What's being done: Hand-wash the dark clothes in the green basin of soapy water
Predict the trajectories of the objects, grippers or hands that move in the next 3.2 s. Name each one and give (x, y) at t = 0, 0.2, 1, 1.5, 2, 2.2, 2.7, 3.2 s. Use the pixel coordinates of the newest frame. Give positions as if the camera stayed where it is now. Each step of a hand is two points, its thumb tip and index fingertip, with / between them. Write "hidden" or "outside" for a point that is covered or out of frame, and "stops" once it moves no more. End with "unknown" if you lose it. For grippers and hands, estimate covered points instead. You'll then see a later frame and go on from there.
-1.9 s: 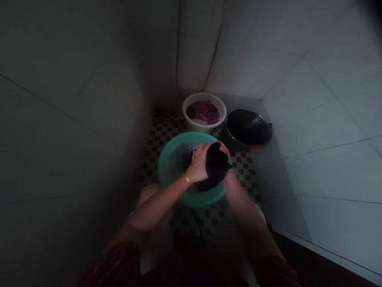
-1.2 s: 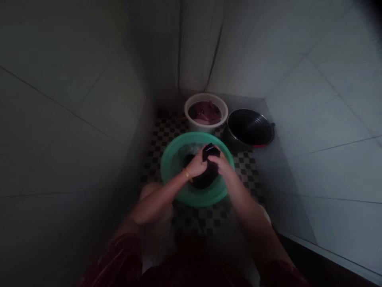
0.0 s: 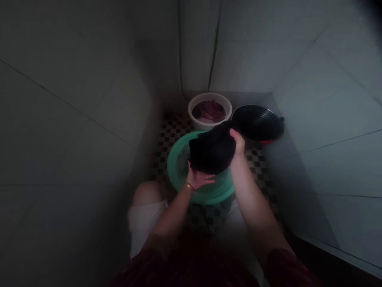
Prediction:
black garment: (213, 149) (216, 149) (202, 172) (206, 155) (207, 134) (211, 133) (210, 163) (201, 179)
left hand: (191, 157)/(208, 160) (195, 157)/(208, 155) (203, 196)/(210, 192) (192, 149)/(198, 156) (193, 135)/(208, 138) (187, 130)/(194, 126) (202, 173)/(209, 166) (214, 211)/(216, 207)
right hand: (229, 130)/(225, 128) (239, 128)/(231, 127) (195, 159)/(195, 155) (212, 134)/(217, 132) (214, 138)/(224, 133) (234, 129)/(235, 129) unknown

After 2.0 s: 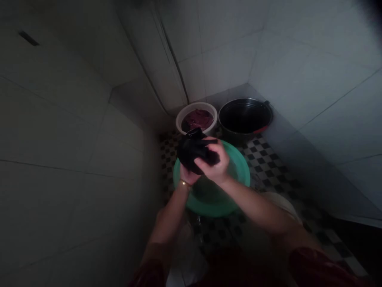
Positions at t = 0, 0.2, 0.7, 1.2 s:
black garment: (195, 151) (199, 148) (207, 177) (210, 193)
left hand: (185, 154)/(200, 152) (177, 152)/(184, 145) (203, 191)/(207, 182) (231, 225)/(232, 219)
right hand: (195, 158)/(205, 149) (215, 140)/(218, 138) unknown

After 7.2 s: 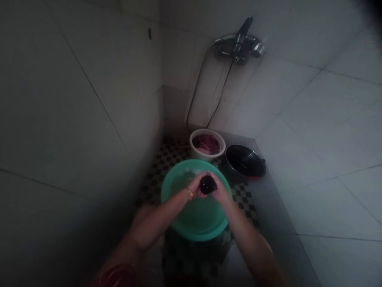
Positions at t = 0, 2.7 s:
left hand: (205, 174)/(210, 182) (198, 224)/(201, 222)
right hand: (210, 173)/(205, 174) (248, 174)/(245, 172)

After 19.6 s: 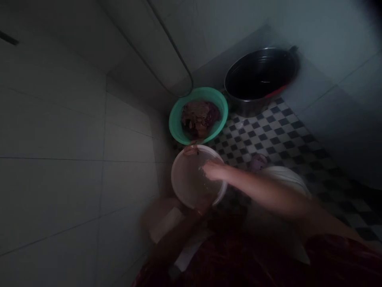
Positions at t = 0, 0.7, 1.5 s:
white plastic bucket: (199, 177) (186, 164) (181, 141)
right hand: (212, 178)/(211, 178) (193, 146)/(194, 145) (202, 123)/(203, 125)

